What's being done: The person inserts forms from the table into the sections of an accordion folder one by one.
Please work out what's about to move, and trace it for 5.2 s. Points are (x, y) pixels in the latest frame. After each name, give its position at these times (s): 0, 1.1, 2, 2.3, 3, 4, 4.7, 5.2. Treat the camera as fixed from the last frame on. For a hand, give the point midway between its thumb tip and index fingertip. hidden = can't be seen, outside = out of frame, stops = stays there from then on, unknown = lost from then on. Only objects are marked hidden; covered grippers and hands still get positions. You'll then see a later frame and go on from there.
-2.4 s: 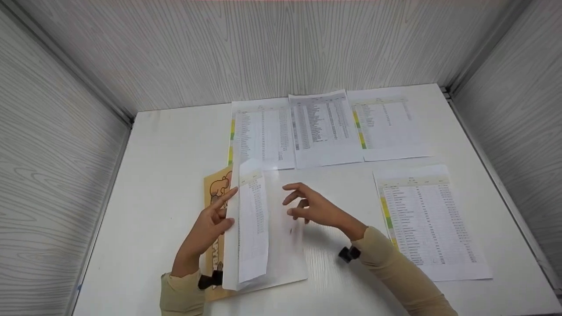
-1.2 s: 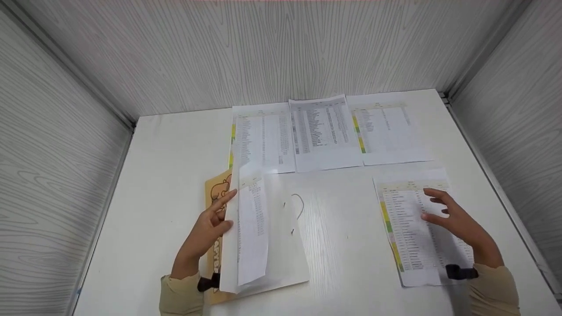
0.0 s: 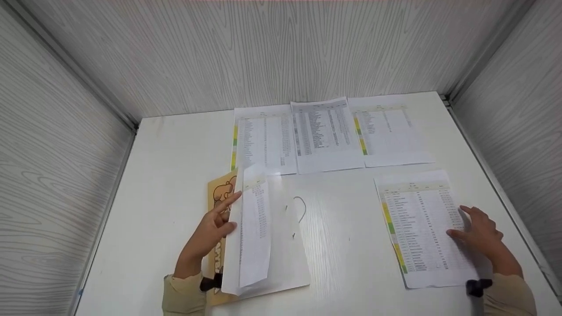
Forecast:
printed form with yellow-green stripe and full table: (430, 227) (428, 227) (428, 225) (430, 224) (427, 208) (386, 180) (338, 196) (322, 205)
right hand: (449, 215) (450, 215) (444, 215) (447, 213) (451, 198) (415, 174) (362, 185) (346, 191)

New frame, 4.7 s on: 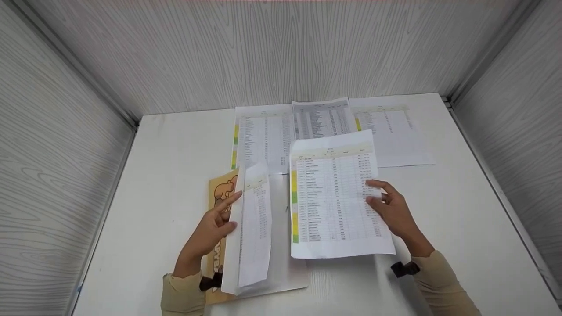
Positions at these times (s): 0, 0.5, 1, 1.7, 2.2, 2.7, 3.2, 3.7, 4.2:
printed form with yellow-green stripe and full table: (338, 195) (322, 204) (326, 209) (306, 216) (294, 220) (288, 222) stops
right hand: (362, 185) (346, 190) (349, 198) (331, 203) (315, 205) (303, 206) (290, 209) (295, 196) (296, 195)

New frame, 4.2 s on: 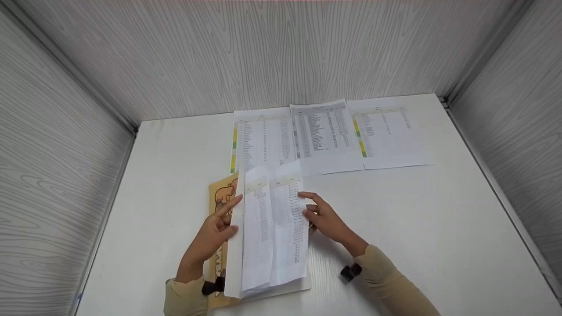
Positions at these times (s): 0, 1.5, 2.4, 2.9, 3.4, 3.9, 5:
printed form with yellow-green stripe and full table: (284, 226) (274, 230) stops
printed form with gray table: (326, 137) (326, 137) (326, 137) (326, 137) (326, 137) (325, 138) (330, 163)
right hand: (296, 198) (271, 203) (281, 195) (307, 173) (322, 165) (321, 177) (329, 210)

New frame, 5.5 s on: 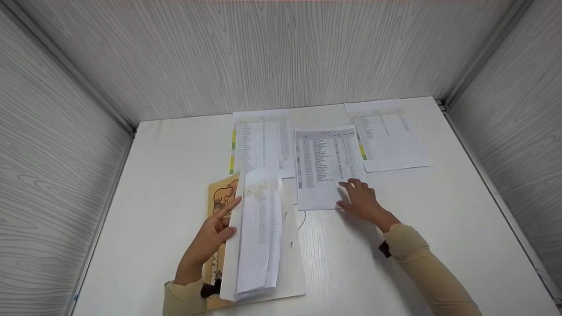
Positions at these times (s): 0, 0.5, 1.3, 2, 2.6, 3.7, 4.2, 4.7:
printed form with gray table: (330, 167) (330, 167) (330, 167) (329, 168) (330, 168) (335, 174) (341, 178) (348, 184)
right hand: (336, 189) (347, 172) (347, 178) (348, 176) (349, 176) (357, 175) (368, 178) (378, 186)

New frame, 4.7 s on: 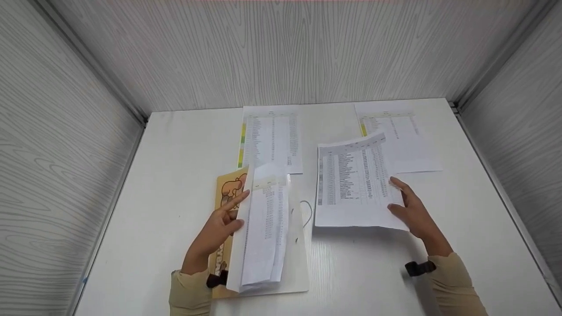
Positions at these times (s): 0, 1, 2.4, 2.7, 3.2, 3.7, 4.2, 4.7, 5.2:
printed form with gray table: (357, 183) (347, 180) (353, 174) (343, 179) (328, 195) (323, 204) (319, 204) (314, 208) (313, 210)
left hand: (242, 203) (243, 202) (256, 181) stops
right hand: (386, 186) (376, 190) (375, 190) (364, 194) (350, 208) (347, 217) (332, 215) (316, 219) (321, 195)

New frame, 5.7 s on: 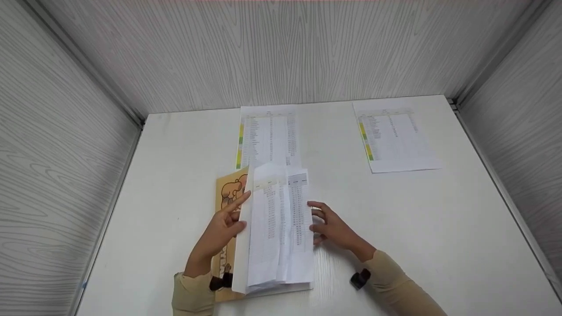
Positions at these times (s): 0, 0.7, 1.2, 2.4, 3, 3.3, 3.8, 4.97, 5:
printed form with yellow-green stripe and half-filled table: (396, 134) (396, 134) (396, 134) (397, 134) (393, 146) (392, 147) (389, 150) (379, 182) (378, 182)
right hand: (305, 210) (290, 211) (313, 196) (372, 173) (369, 186) (375, 174) (375, 176) (364, 205) (365, 203)

